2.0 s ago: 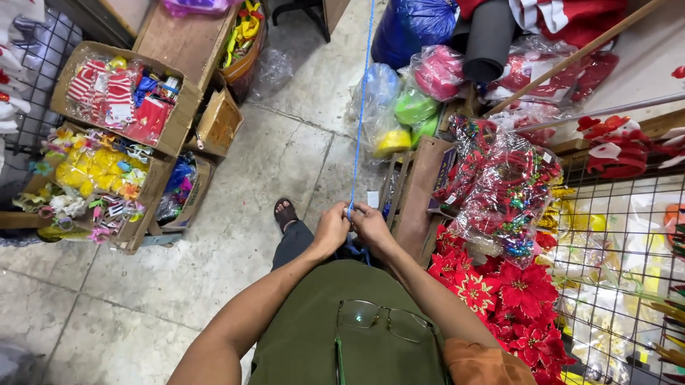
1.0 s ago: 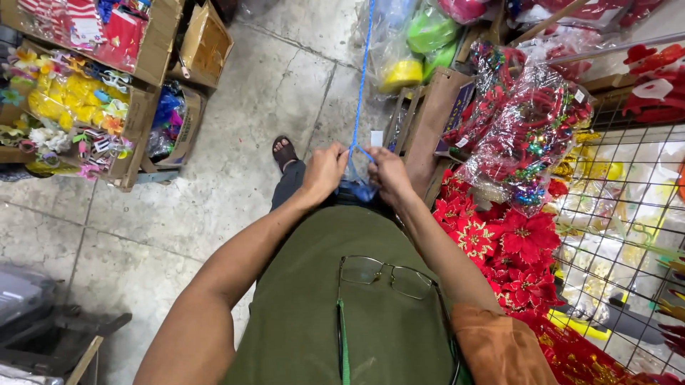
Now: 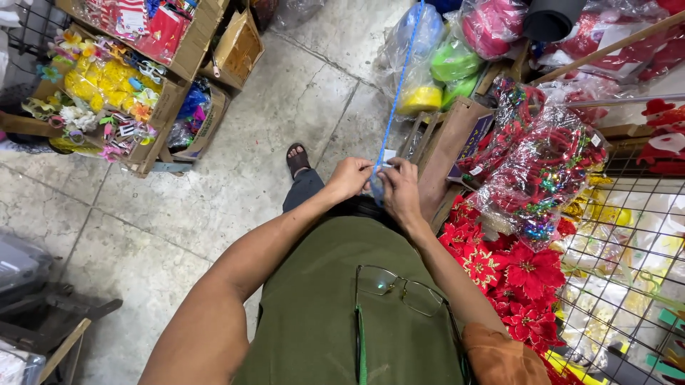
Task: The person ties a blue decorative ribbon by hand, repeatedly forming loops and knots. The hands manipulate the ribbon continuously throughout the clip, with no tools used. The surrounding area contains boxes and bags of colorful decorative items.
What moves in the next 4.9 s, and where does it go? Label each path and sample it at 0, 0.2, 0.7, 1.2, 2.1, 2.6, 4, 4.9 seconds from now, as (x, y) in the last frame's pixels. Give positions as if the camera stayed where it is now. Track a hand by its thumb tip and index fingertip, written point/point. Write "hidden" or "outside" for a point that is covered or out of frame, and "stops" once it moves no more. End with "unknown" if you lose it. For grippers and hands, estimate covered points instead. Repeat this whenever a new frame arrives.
blue braided ribbon: (394, 109) (387, 113) (394, 105) (390, 112) (392, 92) (388, 136) (376, 127) (342, 129)
left hand: (373, 168)/(376, 166) (368, 165)/(364, 171) (370, 175)/(367, 175) (378, 176)/(378, 170) (363, 176)/(355, 177) (376, 186)/(378, 180) (362, 179)/(365, 177) (329, 173)/(337, 175)
right hand: (379, 173)/(381, 176) (387, 168)/(377, 168) (375, 169)/(372, 171) (376, 181)/(377, 178) (370, 177)/(370, 183) (378, 187)/(382, 194) (361, 187)/(364, 186) (327, 181)/(334, 188)

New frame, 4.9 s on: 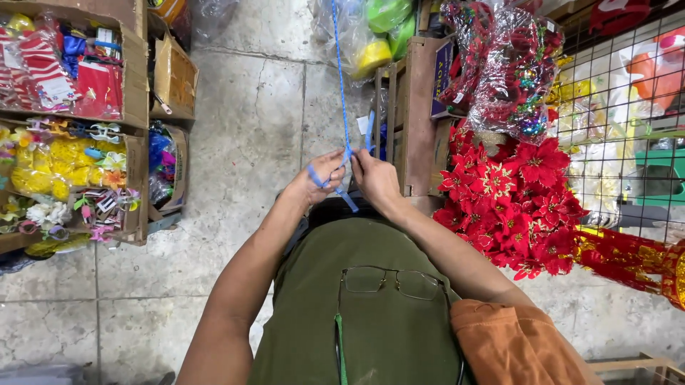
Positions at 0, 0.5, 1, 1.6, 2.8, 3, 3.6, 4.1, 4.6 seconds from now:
blue braided ribbon: (344, 105) (341, 100) (342, 104) (342, 96) (351, 91) (368, 90) (395, 95) (377, 96) (379, 93)
left hand: (346, 151)/(352, 151) (334, 144)/(345, 162) (333, 149)/(335, 162) (342, 152)/(343, 157) (349, 150)/(353, 150) (364, 148)/(357, 149) (377, 140)/(389, 145) (378, 148)/(381, 153) (378, 146)/(375, 151)
right hand: (351, 158)/(359, 162) (356, 162)/(364, 167) (355, 165)/(364, 170) (356, 150)/(365, 152) (364, 133)/(356, 133) (374, 144)/(366, 139) (407, 148)/(403, 158) (398, 144)/(396, 150) (390, 152)/(388, 158)

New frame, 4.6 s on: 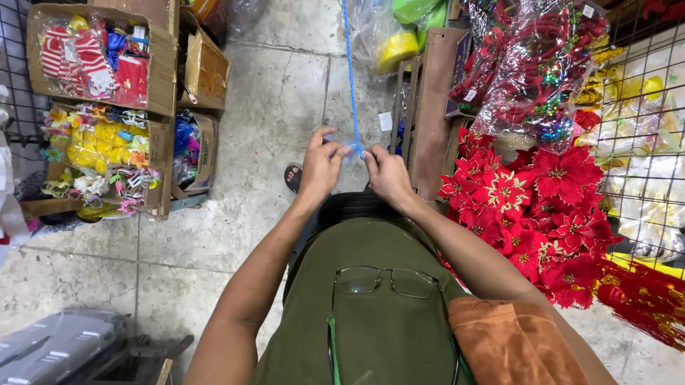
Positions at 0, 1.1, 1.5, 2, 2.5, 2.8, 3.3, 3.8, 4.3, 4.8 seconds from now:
blue braided ribbon: (353, 91) (347, 95) (352, 106) (347, 102) (354, 105) (348, 98) (352, 95) (352, 102) (347, 97) (348, 68)
left hand: (347, 147)/(346, 151) (345, 152)/(341, 154) (360, 160)/(362, 153) (351, 164)/(348, 165) (357, 157)/(361, 157) (347, 159)/(349, 161) (348, 157)/(345, 160) (356, 161)/(358, 157) (345, 160)/(346, 168) (343, 151)/(351, 162)
right hand: (366, 153)/(365, 159) (360, 158)/(358, 161) (361, 163)/(362, 162) (352, 158)/(346, 152) (364, 164)/(369, 166) (368, 153)/(368, 156) (362, 160)/(361, 163) (356, 167)/(357, 166) (367, 164)/(360, 159) (363, 164)/(363, 169)

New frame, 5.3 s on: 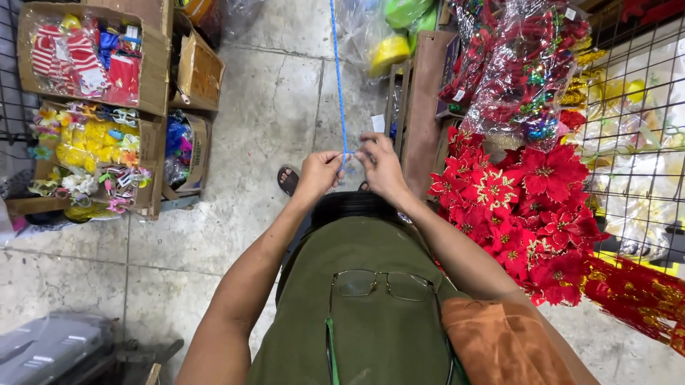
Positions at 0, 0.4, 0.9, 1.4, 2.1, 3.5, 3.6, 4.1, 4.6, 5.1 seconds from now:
blue braided ribbon: (340, 94) (337, 97) (345, 102) (339, 100) (347, 108) (341, 107) (340, 108) (338, 82) (333, 33) (329, 36)
left hand: (344, 156)/(347, 155) (343, 163)/(343, 167) (357, 163)/(358, 160) (343, 165)/(338, 171) (352, 165)/(354, 159) (340, 168)/(344, 168) (339, 165)/(339, 169) (345, 176)/(344, 174) (336, 172)/(342, 172) (334, 167)/(336, 172)
right hand: (356, 153)/(361, 156) (345, 159)/(343, 154) (353, 165)/(357, 167) (345, 167)/(343, 158) (353, 170)/(354, 172) (355, 166)/(358, 167) (354, 157)/(351, 164) (346, 165)/(345, 168) (350, 172)/(350, 171) (350, 170)/(345, 168)

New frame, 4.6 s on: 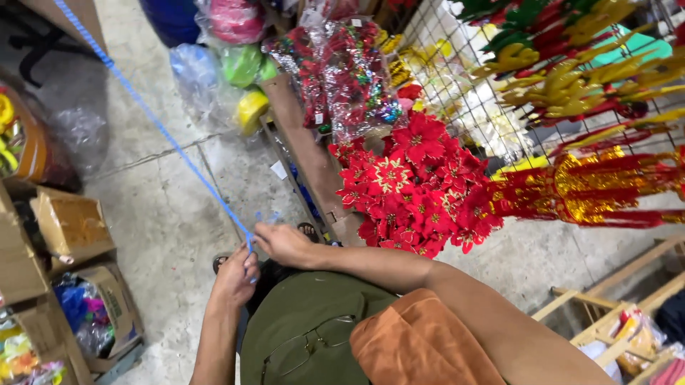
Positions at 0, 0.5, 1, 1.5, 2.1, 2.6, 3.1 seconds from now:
blue braided ribbon: (166, 134) (161, 139) (159, 148) (238, 187) (185, 151) (106, 116) (39, 89)
left hand: (248, 244)/(254, 241) (240, 242)/(245, 246) (243, 252)/(239, 260) (258, 234)/(259, 238) (252, 225)/(254, 222) (206, 217)/(205, 231) (156, 214)/(166, 219)
right hand: (257, 239)/(258, 237) (254, 237)/(251, 238) (238, 244)/(233, 242) (268, 223)/(266, 223) (269, 227)/(285, 232) (220, 205)/(210, 206) (163, 220)/(179, 224)

